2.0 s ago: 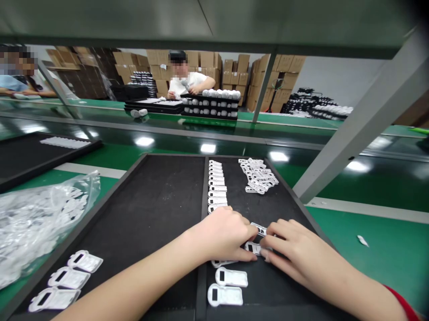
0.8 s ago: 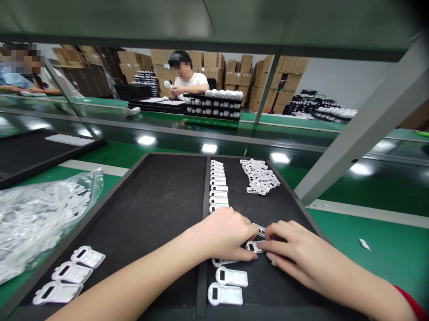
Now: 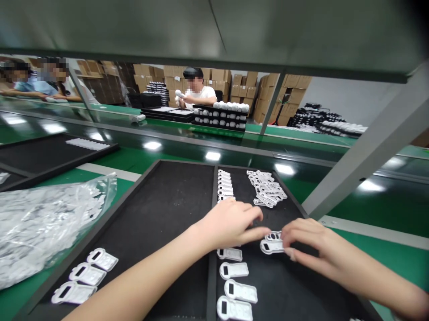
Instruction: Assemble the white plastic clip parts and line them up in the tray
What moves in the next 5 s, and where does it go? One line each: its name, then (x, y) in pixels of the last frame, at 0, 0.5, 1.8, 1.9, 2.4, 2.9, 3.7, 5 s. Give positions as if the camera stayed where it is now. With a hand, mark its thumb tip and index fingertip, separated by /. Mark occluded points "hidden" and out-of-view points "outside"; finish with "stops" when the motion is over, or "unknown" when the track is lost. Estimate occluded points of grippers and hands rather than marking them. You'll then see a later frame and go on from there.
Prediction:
white plastic faceplate: (273, 247) (254, 200) (228, 171) stops
white plastic faceplate: (274, 236) (274, 236) (274, 236) (274, 236) (271, 258) (273, 252) (269, 242) (271, 251)
small white button inserts: outside outside outside outside outside (331, 290) (300, 256) (281, 254)
left hand: (268, 238)/(256, 225) (224, 197)/(222, 200) (226, 202)/(224, 204) (226, 201)/(224, 204) (276, 267)/(273, 242) (267, 246)/(273, 246) (264, 252)/(262, 238) (268, 260)/(265, 248)
right hand: (285, 252)/(284, 258) (260, 200)/(262, 205) (236, 176)/(238, 177) (248, 191)/(251, 196) (298, 271)/(287, 259) unknown

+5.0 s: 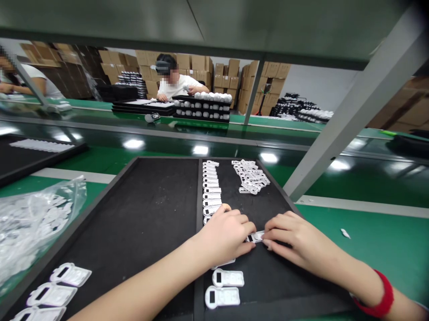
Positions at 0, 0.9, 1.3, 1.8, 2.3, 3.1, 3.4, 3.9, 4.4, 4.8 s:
white plastic faceplate: (255, 237) (259, 237) (259, 236) (261, 239) (262, 239) (261, 239) (268, 254) (270, 290) stops
white plastic faceplate: hidden hidden hidden hidden hidden hidden hidden hidden (256, 207) (257, 237)
white plastic faceplate: hidden hidden hidden hidden hidden hidden hidden hidden (257, 201) (260, 229)
left hand: (254, 246)/(251, 235) (255, 246)/(252, 245) (255, 246)/(251, 245) (254, 248)/(252, 241) (255, 247)/(252, 245) (255, 247)/(257, 245) (253, 233)/(257, 229) (241, 220)/(246, 217) (244, 218)/(250, 205) (257, 239)/(252, 227)
right hand: (268, 240)/(264, 244) (275, 246)/(271, 253) (275, 241)/(268, 245) (272, 245)/(271, 246) (275, 243)/(272, 251) (271, 243)/(261, 238) (280, 260)/(274, 259) (267, 229)/(255, 221) (259, 206)/(257, 203) (265, 233)/(261, 230)

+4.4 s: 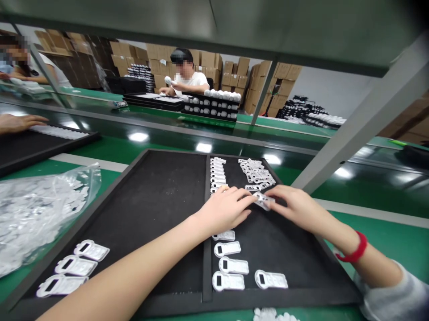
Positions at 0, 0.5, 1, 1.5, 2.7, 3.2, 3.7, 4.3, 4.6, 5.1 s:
white plastic faceplate: (262, 204) (262, 232) (261, 231) (262, 232) (260, 222) stops
white plastic faceplate: (264, 199) (265, 225) (263, 241) stops
small white button inserts: hidden hidden hidden outside (268, 220) (265, 221) (264, 222) hidden hidden hidden
left hand: (250, 213)/(257, 202) (261, 234)/(257, 222) (264, 243)/(257, 229) (254, 226)/(256, 224) (260, 228)/(265, 216) (258, 229)/(256, 225) (257, 227)/(254, 223) (255, 228)/(258, 226) stops
right hand: (265, 203)/(263, 201) (270, 229)/(265, 226) outside outside (267, 218)/(266, 221) (266, 219)/(263, 221) (267, 222)/(265, 226) (271, 226)/(264, 227) (270, 228)/(262, 226) (274, 226)/(267, 225)

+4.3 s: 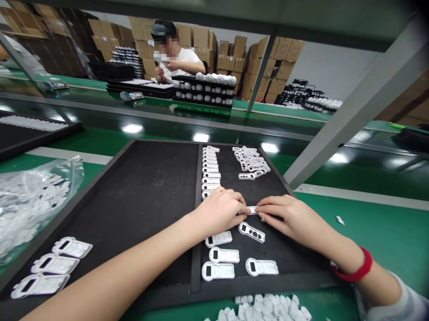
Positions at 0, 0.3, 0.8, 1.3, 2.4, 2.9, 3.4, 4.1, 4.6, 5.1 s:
white plastic faceplate: (250, 210) (250, 210) (250, 211) (251, 209) (251, 209) (251, 209) (251, 209) (252, 210) (253, 237) (255, 242)
white plastic faceplate: (252, 232) (252, 232) (252, 232) (253, 233) (253, 229) (252, 228) (252, 229) (252, 230) (255, 249) (254, 254)
small white button inserts: hidden hidden hidden hidden (268, 215) (259, 226) (258, 227) hidden hidden hidden
left hand: (246, 217)/(249, 215) (245, 217)/(247, 211) (246, 217)/(249, 213) (255, 245)/(253, 225) (251, 242)/(247, 225) (252, 242)/(244, 224) (252, 241)/(250, 225) (250, 244)/(250, 235) (245, 219)/(243, 216) (250, 253)/(254, 236)
right hand: (262, 214)/(255, 215) (261, 216)/(254, 215) (265, 214)/(258, 213) outside (273, 215)/(261, 215) (260, 222)/(262, 230) (260, 225)/(262, 232) (259, 238)/(250, 209) (265, 253)/(254, 242) (258, 183)/(253, 177)

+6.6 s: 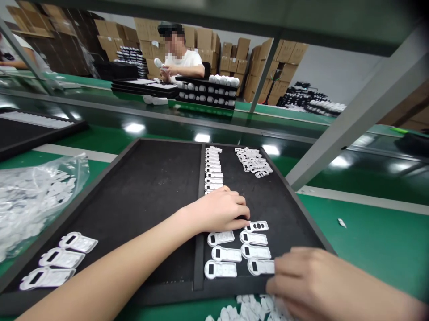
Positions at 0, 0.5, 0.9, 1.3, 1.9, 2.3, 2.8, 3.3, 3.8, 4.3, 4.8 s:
small white button inserts: hidden hidden hidden (271, 228) (257, 227) (259, 228) hidden hidden hidden hidden hidden
left hand: (249, 225)/(245, 220) (250, 233)/(250, 222) (251, 230)/(255, 222) (247, 226)/(249, 222) (247, 231)/(248, 223) (248, 231)/(248, 224) (248, 231)/(248, 225) (250, 232)/(248, 225) (247, 232)/(248, 231) (248, 232)/(251, 234) (249, 232)/(248, 231)

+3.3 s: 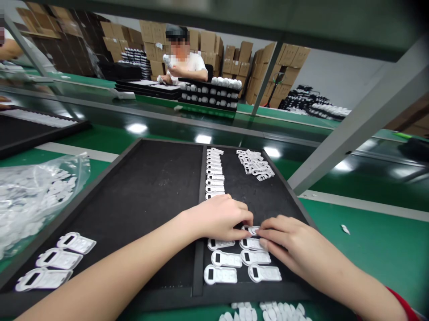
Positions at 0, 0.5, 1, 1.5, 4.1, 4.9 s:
left hand: (250, 236)/(249, 229) (248, 236)/(248, 235) (248, 236)/(251, 238) (250, 236)/(249, 235) (242, 220)/(245, 212) (243, 223)/(240, 214)
right hand: (263, 238)/(256, 239) (263, 231)/(260, 233) (264, 228)/(262, 235) (268, 241)/(253, 242) unknown

